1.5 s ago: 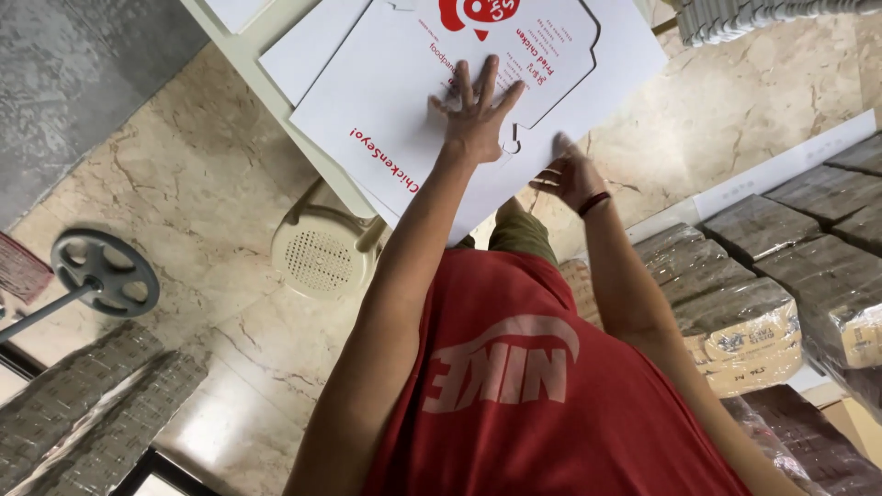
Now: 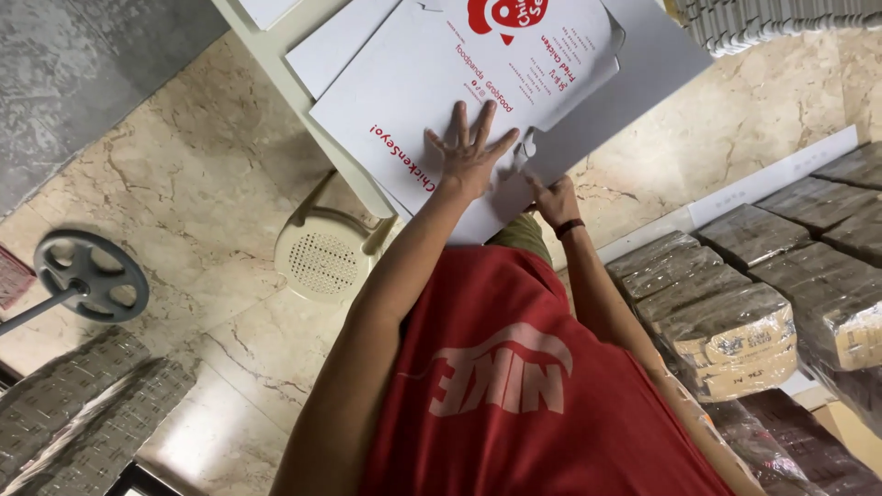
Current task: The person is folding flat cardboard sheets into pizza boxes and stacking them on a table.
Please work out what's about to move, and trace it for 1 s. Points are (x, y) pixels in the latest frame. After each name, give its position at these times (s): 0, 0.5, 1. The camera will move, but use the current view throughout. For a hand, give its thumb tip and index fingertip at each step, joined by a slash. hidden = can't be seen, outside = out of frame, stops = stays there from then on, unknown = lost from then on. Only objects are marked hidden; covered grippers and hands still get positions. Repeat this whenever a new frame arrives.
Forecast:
left hand: (479, 183)/(514, 132) (475, 180)/(515, 128) (450, 182)/(481, 139)
right hand: (524, 171)/(528, 173) (520, 182)/(521, 184) (512, 192)/(500, 189)

